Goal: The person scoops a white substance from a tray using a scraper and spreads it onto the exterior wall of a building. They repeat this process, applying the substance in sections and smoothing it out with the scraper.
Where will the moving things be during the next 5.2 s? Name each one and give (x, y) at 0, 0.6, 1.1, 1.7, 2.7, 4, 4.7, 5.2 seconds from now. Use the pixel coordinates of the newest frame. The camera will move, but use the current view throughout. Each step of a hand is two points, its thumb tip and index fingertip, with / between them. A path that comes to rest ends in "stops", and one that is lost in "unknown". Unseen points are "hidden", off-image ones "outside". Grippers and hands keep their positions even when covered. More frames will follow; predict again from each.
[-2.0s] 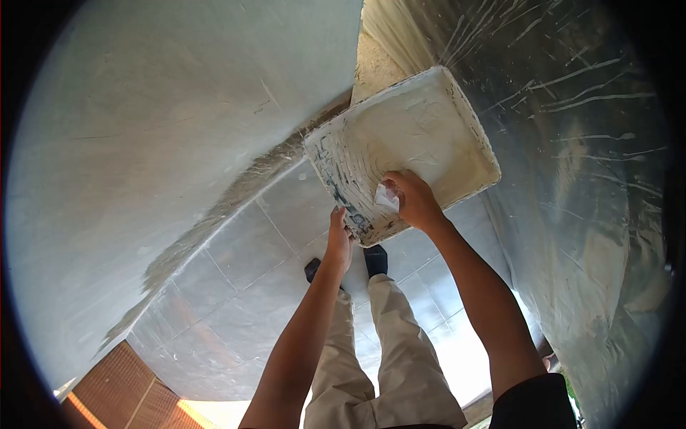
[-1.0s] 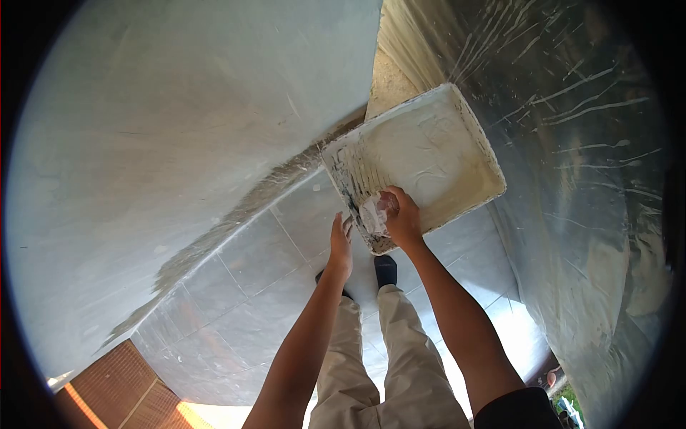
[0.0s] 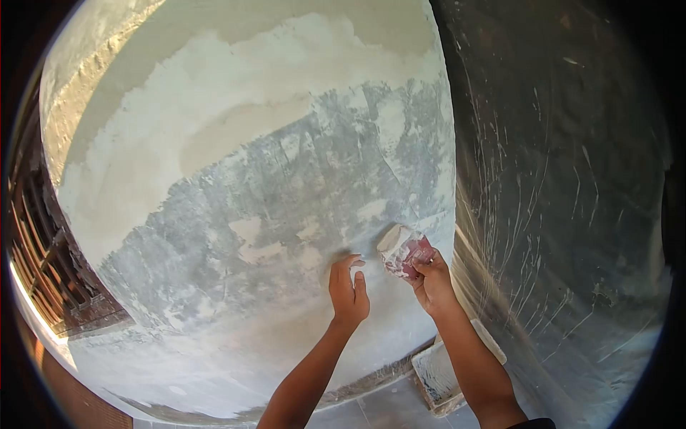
red plaster-covered scraper: (404, 251) (349, 85) (191, 46) (180, 80) (209, 9) (269, 7) (214, 21) (141, 75)
left hand: (358, 270)/(358, 256) (256, 121)/(252, 89) (144, 95)/(135, 69) (134, 105)/(116, 83) (158, 95)/(141, 72) (161, 96)/(148, 76) (141, 117)/(128, 97) (104, 141)/(87, 128)
right hand: (412, 261)/(415, 245) (358, 97)/(355, 71) (208, 75)/(200, 41) (180, 109)/(173, 75) outside outside (219, 8)/outside (141, 65)/(147, 36)

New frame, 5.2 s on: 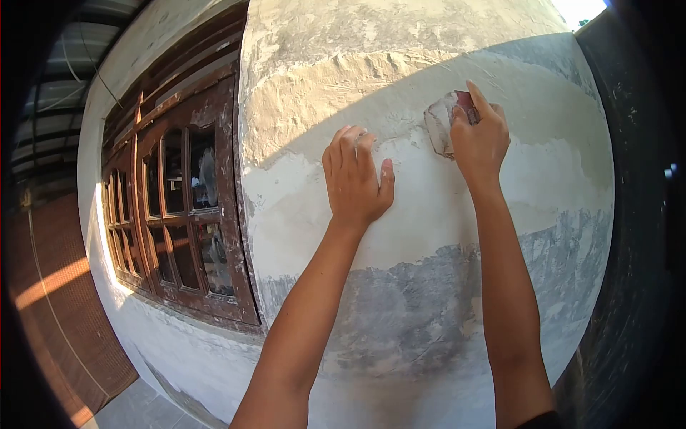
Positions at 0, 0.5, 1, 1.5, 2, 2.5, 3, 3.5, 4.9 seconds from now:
red plaster-covered scraper: (448, 122) (419, 143) (408, 131) (421, 119) (446, 107) (441, 121) (472, 187) (507, 258) (553, 428)
left hand: (385, 162)/(373, 134) (379, 164)/(365, 136) (382, 165)/(369, 136) (384, 168)/(372, 140) (383, 170)/(373, 144) (392, 179)/(390, 153) (451, 237)/(445, 212) (487, 300)/(484, 278) outside/(535, 427)
right hand: (456, 114)/(464, 88) (431, 134)/(435, 105) (422, 123)/(427, 95) (441, 110)/(452, 87) (454, 98)/(465, 75) (454, 117)/(464, 87) (484, 184)/(488, 154) (518, 255)/(522, 225) (561, 428)/(566, 417)

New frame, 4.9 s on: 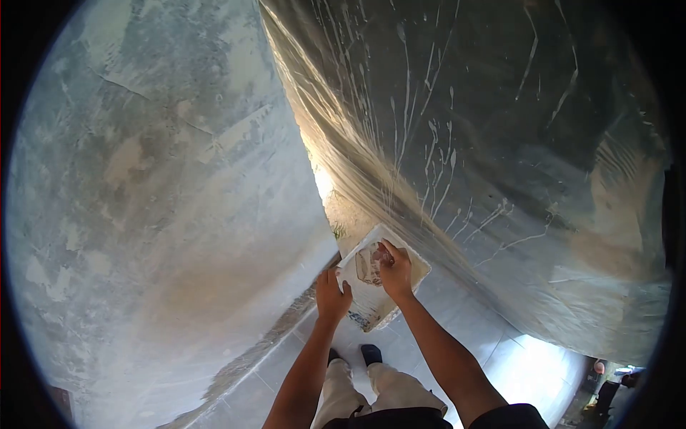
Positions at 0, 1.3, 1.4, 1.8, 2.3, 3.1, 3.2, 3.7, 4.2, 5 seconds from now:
red plaster-covered scraper: (372, 263) (377, 282) (365, 278) (352, 269) (351, 289) (375, 282) (373, 283) (383, 288) (380, 292) (350, 263)
left hand: (345, 283)/(339, 270) (342, 305)/(342, 309) (342, 305)/(341, 309) (341, 304)/(339, 308) (341, 308)/(340, 311) (342, 307)/(340, 310) (343, 307)/(341, 310) (340, 306)/(339, 309) (341, 304)/(340, 309) (322, 289)/(309, 280)
right hand: (387, 259)/(384, 241) (383, 286)/(380, 273) (373, 281)/(368, 269) (358, 270)/(352, 263) (359, 288)/(352, 277) (381, 282)/(377, 271) (380, 284)/(376, 273) (390, 288)/(387, 278) (386, 293)/(384, 281) (354, 262)/(359, 255)

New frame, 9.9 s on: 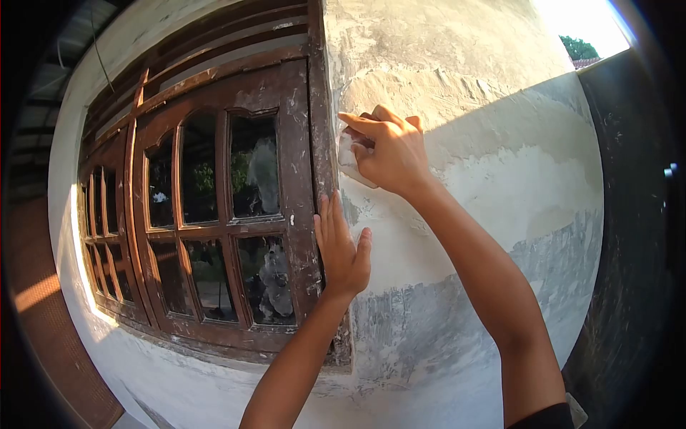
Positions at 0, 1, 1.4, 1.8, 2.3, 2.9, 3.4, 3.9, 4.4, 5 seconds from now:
red plaster-covered scraper: (356, 154) (396, 136) (368, 158) (394, 137) (416, 138) (424, 145) (406, 153) (372, 162) (507, 215) (613, 290)
right hand: (363, 144)/(346, 118) (402, 125)/(391, 100) (380, 145)/(367, 122) (409, 130)/(407, 103) (422, 129)/(431, 103) (420, 139)/(429, 116) (411, 148)/(418, 121) (379, 155)/(391, 124) (521, 208)/(528, 179) (623, 286)/(627, 262)

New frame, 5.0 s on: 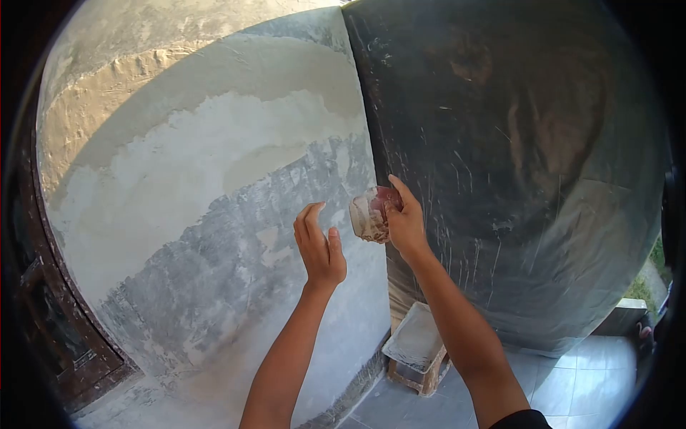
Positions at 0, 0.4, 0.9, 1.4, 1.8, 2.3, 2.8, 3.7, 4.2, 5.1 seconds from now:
red plaster-covered scraper: (374, 213) (411, 241) (423, 276) (424, 330) (423, 342) (425, 328) (426, 333) (420, 339) (430, 342) (405, 337)
left hand: (334, 228)/(322, 203) (384, 241)/(378, 227) (399, 270)/(398, 265) (409, 323)/(406, 317) (405, 355)/(392, 348) (400, 354)/(397, 363) (404, 358)/(402, 368) (404, 356)/(401, 366) (397, 354)/(395, 363) (390, 349)/(380, 355)
right hand: (389, 207)/(389, 179) (420, 236)/(423, 221) (430, 273)/(430, 264) (432, 327)/(430, 322) (429, 339)/(428, 337) (430, 328)/(427, 324) (431, 334)/(428, 329) (424, 340)/(422, 335) (434, 343)/(436, 338) (411, 336)/(411, 334)

